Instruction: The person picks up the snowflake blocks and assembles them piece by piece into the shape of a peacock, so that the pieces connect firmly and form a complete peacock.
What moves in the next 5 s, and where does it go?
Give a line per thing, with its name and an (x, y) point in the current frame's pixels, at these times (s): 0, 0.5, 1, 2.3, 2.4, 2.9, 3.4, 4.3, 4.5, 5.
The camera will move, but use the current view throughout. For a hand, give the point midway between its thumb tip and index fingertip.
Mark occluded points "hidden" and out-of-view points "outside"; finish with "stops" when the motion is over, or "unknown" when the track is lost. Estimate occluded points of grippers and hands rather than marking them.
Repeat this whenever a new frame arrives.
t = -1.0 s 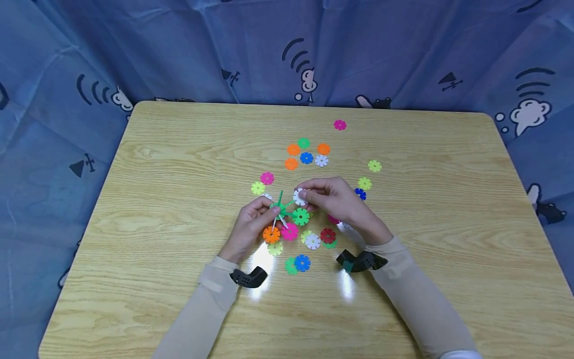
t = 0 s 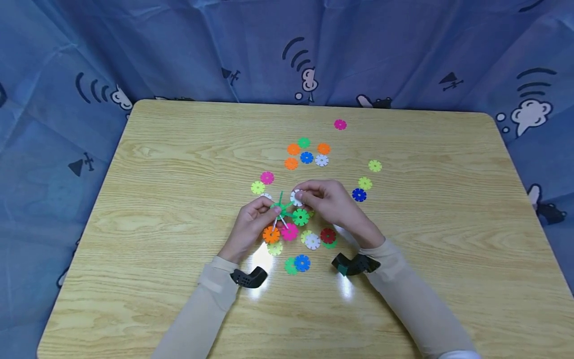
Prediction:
multicolored snowflake block assembly: (283, 212) (282, 213) (282, 211) (282, 214) (281, 215) (284, 218) (285, 220) (280, 207) (283, 208) (266, 194)
white snowflake block: (298, 197) (296, 197) (296, 197) (299, 204) (299, 205) (302, 210) (303, 211) (292, 194) (293, 195) (261, 174)
white snowflake block: (322, 160) (322, 160) (322, 160) (287, 191) (287, 192) (290, 196) (289, 199) (277, 184) (277, 188) (247, 183)
left hand: (288, 210) (287, 210) (288, 210) (289, 214) (288, 214) (291, 217) (291, 218) (286, 209) (286, 211) (274, 201)
right hand: (304, 195) (310, 187) (339, 160) (294, 186) (294, 188) (296, 190) (293, 193) (288, 176) (288, 177) (292, 182)

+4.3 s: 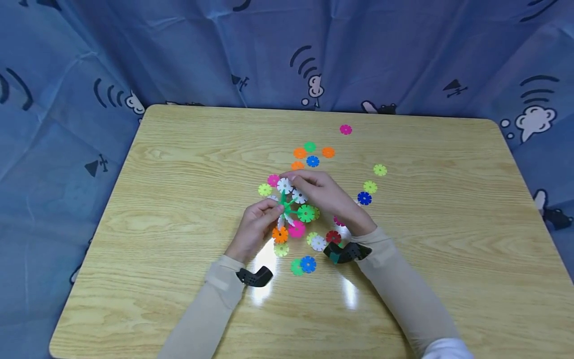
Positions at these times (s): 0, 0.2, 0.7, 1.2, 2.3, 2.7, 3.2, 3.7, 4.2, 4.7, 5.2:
multicolored snowflake block assembly: (287, 208) (289, 209) (273, 196) (274, 203) (263, 189) (262, 188) (257, 186) (260, 187) (261, 188) (261, 187) (252, 184)
white snowflake block: (299, 195) (299, 196) (269, 176) (265, 186) (253, 173) (251, 173) (244, 173) (249, 174) (250, 174) (251, 173) (239, 173)
white snowflake block: (284, 185) (284, 189) (255, 184) (252, 198) (242, 186) (240, 186) (236, 188) (239, 187) (240, 187) (240, 187) (230, 188)
yellow-green snowflake block: (317, 212) (317, 212) (317, 212) (317, 212) (309, 213) (308, 210) (308, 215) (307, 216) (309, 218) (310, 218) (303, 185)
left hand: (293, 210) (292, 212) (281, 202) (287, 206) (278, 198) (276, 197) (270, 194) (276, 196) (277, 197) (277, 197) (268, 191)
right hand: (295, 178) (295, 179) (299, 184) (297, 191) (317, 214) (315, 212) (317, 218) (317, 217) (318, 221) (318, 220) (306, 184)

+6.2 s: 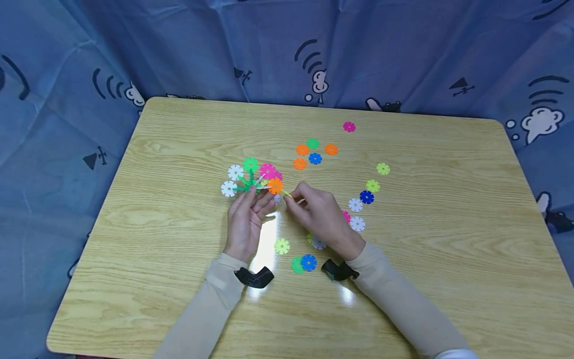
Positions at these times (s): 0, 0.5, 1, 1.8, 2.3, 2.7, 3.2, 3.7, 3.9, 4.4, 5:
yellow-green snowflake block: (288, 194) (288, 191) (290, 190) (293, 191) (295, 193) (295, 195) (293, 194) (284, 203) (280, 208) stops
right hand: (299, 201) (298, 198) (299, 197) (301, 198) (303, 200) (303, 201) (301, 200) (293, 208) (289, 215) (335, 161) (325, 162)

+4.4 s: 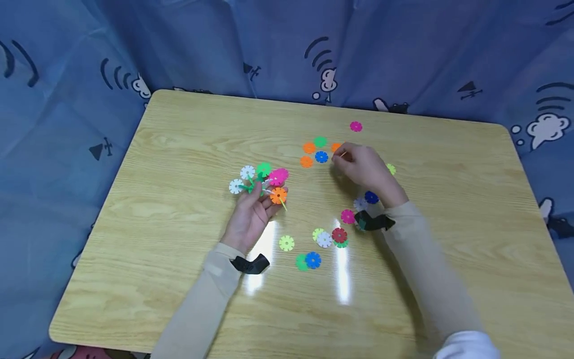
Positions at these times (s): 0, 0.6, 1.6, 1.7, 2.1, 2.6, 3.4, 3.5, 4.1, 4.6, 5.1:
yellow-green snowflake block: (283, 204) (285, 205) (290, 206) (290, 206) (291, 207) (293, 207) (292, 211) (293, 213) (292, 215) stops
blue snowflake block: (321, 157) (322, 159) (298, 195) (298, 195) (296, 197) (298, 198) (298, 202) (300, 205) (299, 208) stops
orange snowflake block: (336, 148) (336, 148) (336, 148) (336, 148) (336, 148) (336, 148) (336, 148) (336, 148) (326, 168) (317, 181) (304, 198)
left hand: (273, 184) (276, 183) (274, 185) (274, 185) (274, 186) (277, 187) (281, 188) stops
right hand: (342, 161) (331, 161) (303, 198) (303, 199) (304, 200) (305, 199) (305, 207) (309, 207) (336, 165) (327, 178) (315, 200)

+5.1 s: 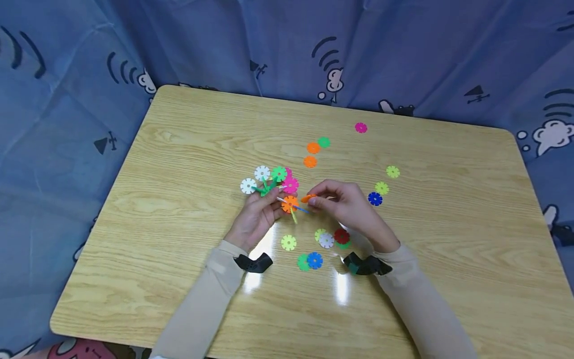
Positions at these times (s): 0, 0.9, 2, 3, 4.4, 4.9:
white snowflake block: (262, 173) (265, 172) (267, 168) (271, 169) (274, 170) (265, 173)
white snowflake block: (248, 185) (250, 183) (252, 179) (256, 179) (256, 174) (249, 179)
yellow-green snowflake block: (293, 216) (293, 218) (297, 214) (299, 216) (282, 224) (282, 224)
blue snowflake block: (302, 210) (302, 213) (305, 208) (308, 210) (290, 223) (291, 222)
orange snowflake block: (309, 197) (304, 202) (307, 198) (307, 199) (298, 212) (296, 212)
left hand: (289, 189) (293, 189) (299, 201) (303, 210) (298, 193) (295, 193)
right hand: (319, 200) (312, 204) (314, 201) (316, 202) (307, 215) (323, 163)

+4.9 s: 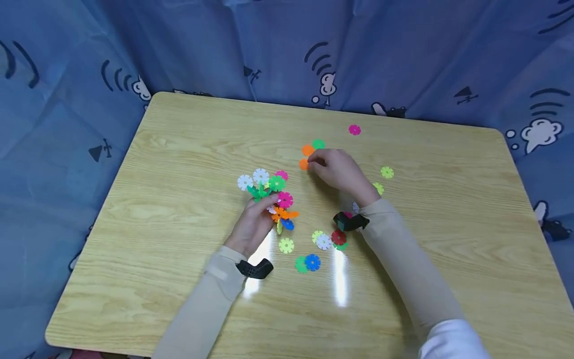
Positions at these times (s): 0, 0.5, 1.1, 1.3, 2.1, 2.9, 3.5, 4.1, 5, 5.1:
multicolored snowflake block assembly: (268, 195) (263, 194) (263, 195) (263, 195) (265, 196) (264, 199) (263, 199) (262, 198) (256, 195) (255, 195)
white snowflake block: (261, 177) (254, 177) (255, 176) (254, 177) (256, 178) (255, 181) (255, 181) (253, 180) (244, 178) (244, 178)
white snowflake block: (245, 182) (240, 187) (241, 186) (240, 187) (242, 189) (241, 190) (241, 190) (240, 189) (234, 189) (234, 190)
orange snowflake block: (292, 214) (291, 206) (290, 209) (291, 208) (294, 209) (290, 213) (289, 214) (290, 213) (284, 206) (284, 205)
orange snowflake block: (305, 165) (307, 166) (295, 198) (295, 199) (294, 200) (292, 204) (290, 204) (290, 205) (283, 199) (283, 198)
left hand: (291, 195) (283, 190) (282, 189) (283, 189) (288, 189) (290, 193) (290, 195) (288, 190) (276, 186) (275, 185)
right hand: (318, 165) (318, 168) (306, 202) (305, 204) (305, 204) (306, 208) (303, 208) (304, 194) (323, 234) (323, 235)

